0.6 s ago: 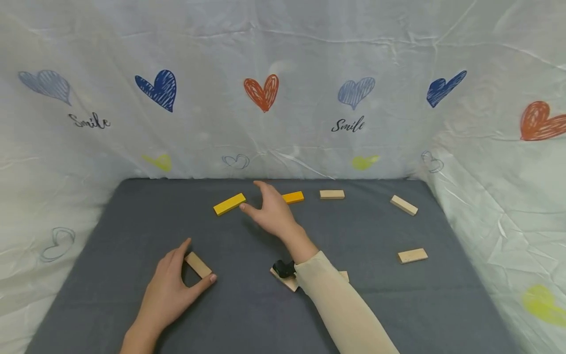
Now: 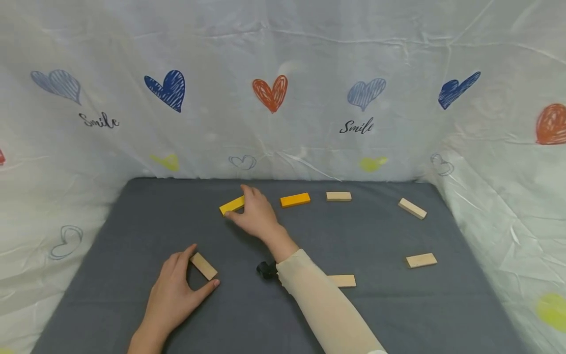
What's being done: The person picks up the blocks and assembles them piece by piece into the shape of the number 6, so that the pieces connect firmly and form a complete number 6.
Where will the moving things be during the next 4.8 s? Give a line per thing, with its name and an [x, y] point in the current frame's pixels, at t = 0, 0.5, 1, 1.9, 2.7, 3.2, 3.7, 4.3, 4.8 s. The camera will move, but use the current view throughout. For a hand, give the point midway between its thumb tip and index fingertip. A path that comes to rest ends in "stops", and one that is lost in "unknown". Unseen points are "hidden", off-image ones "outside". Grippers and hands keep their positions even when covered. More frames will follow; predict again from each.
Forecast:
plain wooden block: [204, 266] [204, 266] [204, 266] [204, 265] [226, 260] [253, 254] [267, 251] stops
yellow block: [233, 205] [232, 206] [232, 205] [231, 206] [248, 208] [270, 217] [279, 220] stops
left hand: [205, 262] [203, 268] [202, 268] [202, 266] [221, 260] [246, 252] [260, 249] stops
right hand: [232, 199] [228, 201] [228, 200] [227, 200] [243, 200] [265, 210] [273, 214] stops

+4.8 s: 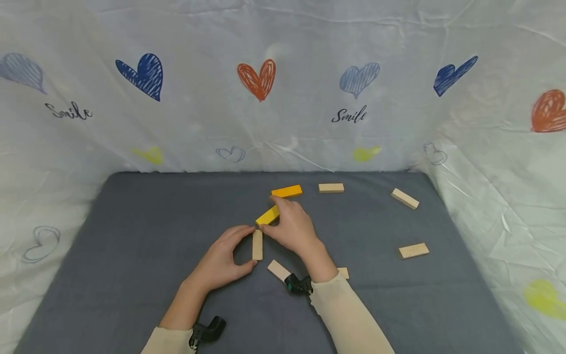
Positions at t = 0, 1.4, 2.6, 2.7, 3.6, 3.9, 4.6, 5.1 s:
right hand: [263, 211] [282, 198] [279, 187] [278, 188] [282, 187] [284, 186] [287, 191] [287, 193]

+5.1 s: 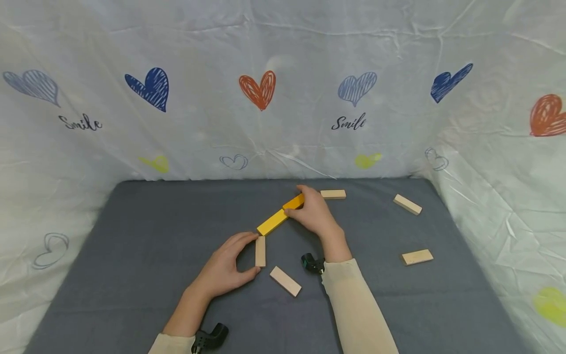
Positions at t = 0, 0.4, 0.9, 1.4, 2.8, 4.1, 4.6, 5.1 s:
plain wooden block: [333, 194] [333, 194] [333, 194] [333, 194] [331, 193] [330, 196] [328, 199] [325, 205]
right hand: [289, 199] [290, 199] [291, 195] [295, 190] [325, 188] [326, 192] [324, 196] [321, 201]

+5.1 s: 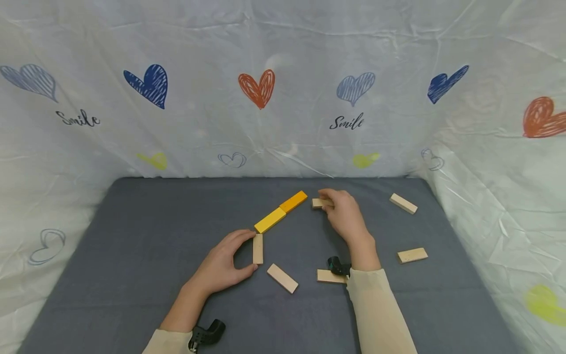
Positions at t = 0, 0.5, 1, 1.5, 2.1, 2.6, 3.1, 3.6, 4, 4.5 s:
plain wooden block: [323, 204] [316, 208] [306, 214] [295, 220] [279, 230] [274, 234] stops
right hand: [319, 200] [312, 205] [302, 212] [291, 218] [274, 227] [270, 232] [269, 231] [270, 231] [270, 230] [273, 227]

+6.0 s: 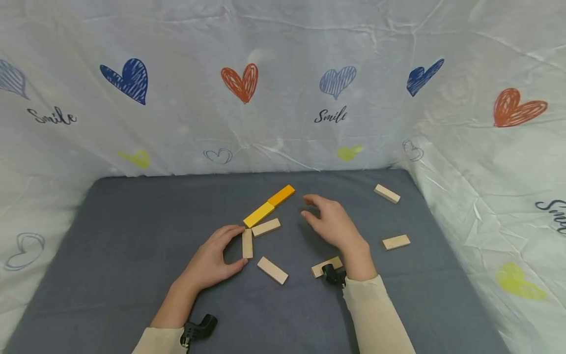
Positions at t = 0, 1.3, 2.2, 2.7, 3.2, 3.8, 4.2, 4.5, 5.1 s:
right hand: [300, 206] [349, 196] [373, 196] [384, 193] [388, 193] stops

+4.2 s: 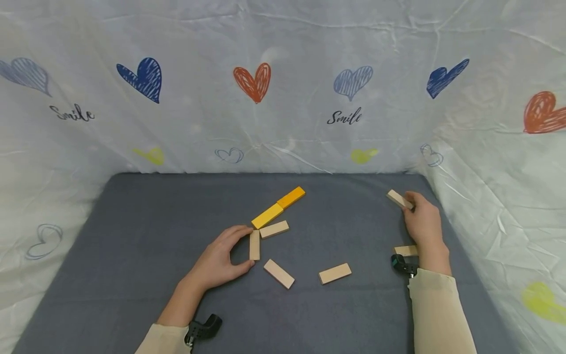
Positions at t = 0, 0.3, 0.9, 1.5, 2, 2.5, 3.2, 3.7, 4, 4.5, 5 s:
plain wooden block: [400, 200] [400, 199] [397, 200] [390, 194] [377, 194] [365, 197] [355, 200] [340, 208] [331, 210] [317, 217] [310, 221]
right hand: [405, 199] [405, 199] [404, 198] [398, 191] [384, 190] [370, 194] [360, 198] [344, 205] [334, 208] [319, 214] [312, 220]

